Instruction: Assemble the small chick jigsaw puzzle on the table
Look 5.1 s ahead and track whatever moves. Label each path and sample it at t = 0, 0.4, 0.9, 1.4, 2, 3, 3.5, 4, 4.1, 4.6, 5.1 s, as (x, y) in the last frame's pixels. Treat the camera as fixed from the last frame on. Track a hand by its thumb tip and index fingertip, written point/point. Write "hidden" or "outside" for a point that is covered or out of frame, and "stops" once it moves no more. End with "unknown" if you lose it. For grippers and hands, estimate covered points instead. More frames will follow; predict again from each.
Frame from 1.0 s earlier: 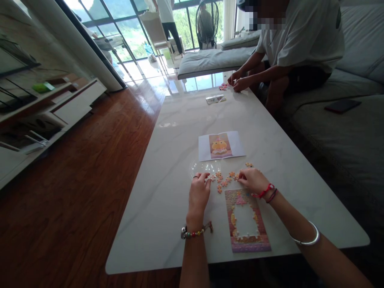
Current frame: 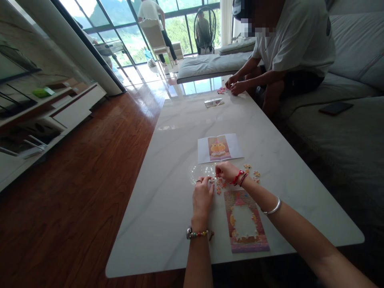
yellow jigsaw piece with chick eye: hidden hidden hidden hidden (246, 182) (246, 208) (241, 208) (248, 206) (248, 207) (252, 207) (252, 210)
left hand: (212, 184)/(213, 179) (222, 185)/(223, 181) (214, 187)/(215, 181) (222, 181)/(221, 178) (224, 183)/(223, 179) (241, 207)/(242, 208) (235, 209)/(239, 205) (239, 211)/(242, 207) (240, 211)/(243, 206) (246, 215)/(253, 209) (248, 212)/(251, 211)
right hand: (214, 171)/(213, 167) (245, 181)/(243, 181) (246, 179)/(241, 178) (256, 166)/(254, 162) (249, 184)/(245, 180) (249, 214)/(245, 206) (247, 207)/(242, 208) (252, 206)/(249, 207) (253, 207)/(250, 208) (259, 205)/(253, 205) (257, 209)/(253, 210)

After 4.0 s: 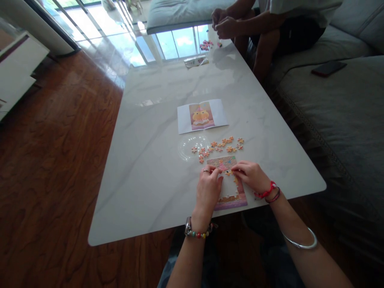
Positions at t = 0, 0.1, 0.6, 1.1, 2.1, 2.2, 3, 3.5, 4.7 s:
left hand: (220, 177)/(223, 173) (221, 177)/(224, 173) (226, 180)/(233, 174) (228, 178)/(231, 176) (227, 177)/(228, 176) (227, 178)/(228, 176) (228, 179)/(229, 178) (225, 178)/(228, 177) (219, 147)/(221, 142)
right hand: (233, 171)/(230, 173) (233, 172)/(231, 174) (239, 170)/(233, 171) (237, 174)/(233, 176) (239, 179)/(233, 179) (239, 180)/(234, 179) (239, 182)/(234, 180) (237, 183)/(233, 183) (242, 142)/(238, 141)

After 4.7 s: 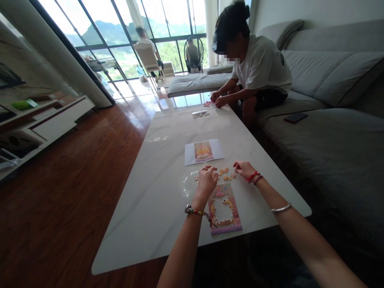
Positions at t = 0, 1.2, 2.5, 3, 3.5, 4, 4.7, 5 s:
yellow-orange jigsaw piece: (235, 170) (225, 192) (225, 195) (227, 197) (224, 196) stops
yellow jigsaw piece with chick eye: hidden hidden hidden hidden hidden (217, 173) (208, 173) (207, 176)
left hand: (217, 173)/(218, 169) (221, 213)/(226, 201) (223, 210)/(229, 198) (222, 210)/(230, 199) (216, 204)/(223, 193) (207, 171)/(213, 165) (201, 173)/(204, 170) (206, 176)/(207, 176)
right hand: (235, 170)/(233, 169) (228, 192)/(223, 194) (231, 201)/(224, 197) (235, 205)/(226, 199) (240, 189)/(232, 187) (233, 166)/(230, 165) (210, 176)/(209, 176) (211, 175)/(210, 175)

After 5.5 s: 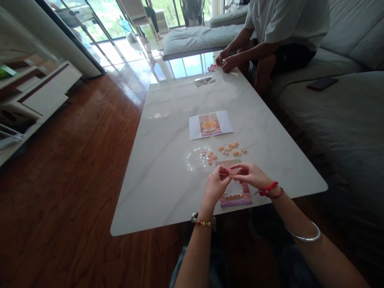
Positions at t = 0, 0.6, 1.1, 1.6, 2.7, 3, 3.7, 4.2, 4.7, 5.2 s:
orange jigsaw piece: hidden hidden hidden hidden hidden hidden (235, 145) (235, 145) (234, 145) (235, 172)
left hand: (231, 178)/(228, 176) (224, 177)/(224, 176) (220, 182)/(225, 177) (222, 184)/(227, 174) (222, 187)/(227, 176) (220, 190)/(225, 175) (214, 176)/(221, 173) (211, 147)/(214, 145) (212, 148)/(215, 146) (236, 174)/(233, 175)
right hand: (233, 179)/(229, 174) (231, 178)/(228, 176) (227, 176)/(224, 176) (227, 175)/(226, 177) (231, 182)/(225, 178) (230, 182)/(226, 179) (244, 166)/(236, 164) (239, 137)/(234, 138) (234, 154)/(234, 151) (235, 177)/(231, 171)

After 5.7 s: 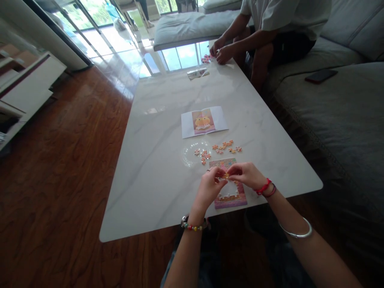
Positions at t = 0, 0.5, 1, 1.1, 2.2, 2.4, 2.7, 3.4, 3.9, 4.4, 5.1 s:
orange jigsaw piece: (226, 175) (222, 175) (222, 174) (223, 173) (225, 174) (225, 172) (222, 175) (217, 175) stops
left hand: (225, 181)/(225, 176) (220, 179)/(221, 175) (214, 180)/(220, 175) (216, 180)/(221, 175) (218, 180)/(223, 175) (217, 180)/(222, 175) (214, 179)/(221, 174) (213, 180)/(218, 175) (213, 180)/(217, 175) (214, 183)/(218, 181) (214, 183)/(219, 180)
right hand: (229, 179)/(226, 176) (226, 177)/(222, 174) (227, 176)/(222, 174) (228, 176)/(223, 173) (229, 174)/(229, 175) (228, 174)/(227, 173) (227, 175)/(221, 174) (221, 177)/(218, 178) (221, 176)/(217, 177) (221, 175)/(220, 177) (222, 178)/(218, 176)

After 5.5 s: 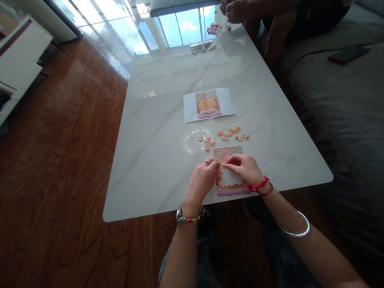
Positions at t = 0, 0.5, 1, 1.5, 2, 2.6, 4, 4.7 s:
orange jigsaw piece: (222, 165) (221, 165) (222, 165) (235, 163) (228, 165) (231, 164) (232, 165) (230, 162)
left hand: (217, 170)/(221, 168) (217, 172)/(222, 169) (218, 172)/(223, 170) (225, 173)/(231, 167) (231, 169)/(228, 164) (228, 168)/(229, 167) (231, 174)/(234, 170) (223, 157)/(229, 158)
right hand: (225, 165)/(226, 166) (225, 166)/(224, 167) (226, 165)/(224, 163) (238, 165)/(237, 166) (231, 166)/(233, 167) (236, 165)/(234, 164) (241, 172)/(232, 170) (245, 154)/(237, 154)

